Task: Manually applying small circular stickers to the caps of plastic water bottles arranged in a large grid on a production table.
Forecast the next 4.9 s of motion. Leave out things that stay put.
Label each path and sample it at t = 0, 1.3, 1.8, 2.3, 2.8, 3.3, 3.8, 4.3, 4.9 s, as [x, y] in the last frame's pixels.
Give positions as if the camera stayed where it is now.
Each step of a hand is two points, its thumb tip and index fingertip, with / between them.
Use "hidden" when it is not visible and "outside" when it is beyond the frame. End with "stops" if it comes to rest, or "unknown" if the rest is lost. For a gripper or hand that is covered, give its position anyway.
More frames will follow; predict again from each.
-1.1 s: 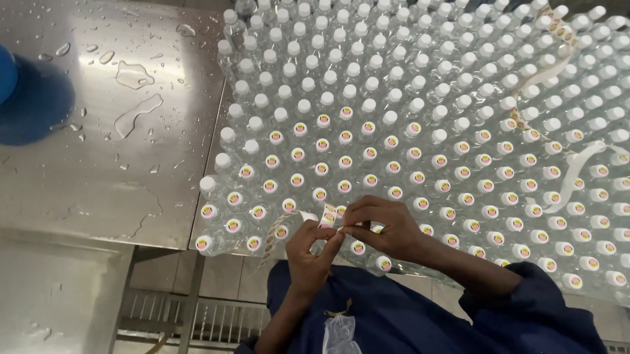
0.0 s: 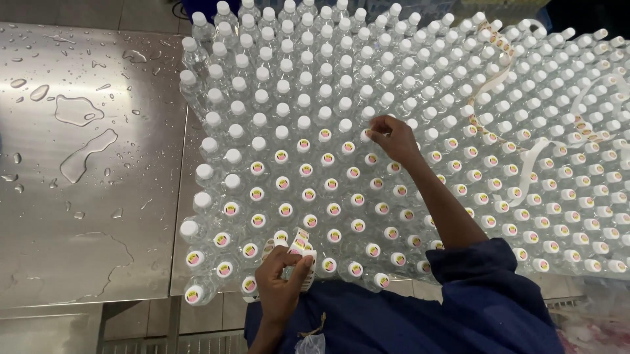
sticker backing strip: [300, 246] [287, 261] [285, 275] [315, 274] [367, 267] [381, 259] [347, 251] [348, 245] [361, 238]
round pink and yellow sticker: hidden hidden hidden hidden [386, 280] [423, 176] [414, 146] stops
left hand: [308, 256]/[306, 265] [289, 280]/[282, 289] [283, 296]/[275, 304] [323, 289]/[319, 293] [379, 284]/[376, 280] [397, 278]/[388, 284] [359, 270]/[351, 278] [359, 264]/[352, 272] [371, 253]/[364, 260]
right hand: [368, 133]/[371, 126] [356, 323]/[355, 324] outside [325, 300]/[322, 286] [394, 282]/[390, 276] [429, 174]/[423, 172] [415, 144]/[417, 148] [413, 143]/[414, 142] [378, 258]/[374, 249]

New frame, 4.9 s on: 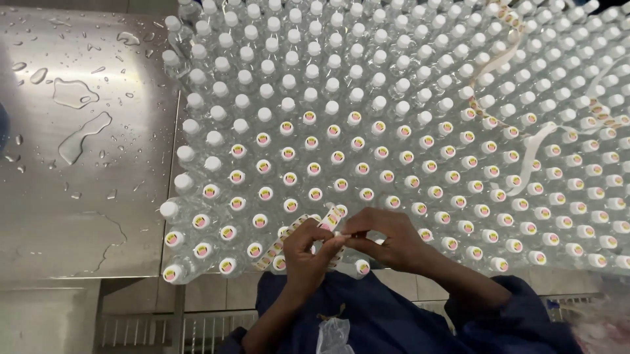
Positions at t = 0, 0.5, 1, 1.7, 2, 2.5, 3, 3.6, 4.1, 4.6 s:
sticker backing strip: [331, 221] [325, 226] [323, 234] [324, 230] [325, 232] [314, 229] [311, 226] [314, 228] [315, 219] [299, 215]
round pink and yellow sticker: hidden [339, 241] [447, 129] [428, 116] [426, 113] [419, 122] stops
round pink and yellow sticker: hidden hidden hidden hidden hidden hidden [322, 243] [383, 99] [377, 100] [369, 106]
left hand: [341, 236]/[334, 243] [341, 242]/[336, 245] [336, 253]/[328, 256] [335, 249]/[329, 254] [335, 249]/[329, 256] [324, 239]/[314, 254] [325, 242]/[324, 241] [327, 243]/[323, 250] [325, 237]/[319, 246] [309, 221]/[304, 233]
right hand: [346, 242]/[343, 232] [347, 241]/[344, 236] [445, 131]/[443, 134] [427, 114]/[430, 116] [427, 107]/[425, 114] [332, 250]/[329, 235] [331, 242]/[329, 236] [386, 96]/[385, 99] [376, 97]/[384, 94] [327, 182]/[322, 174]

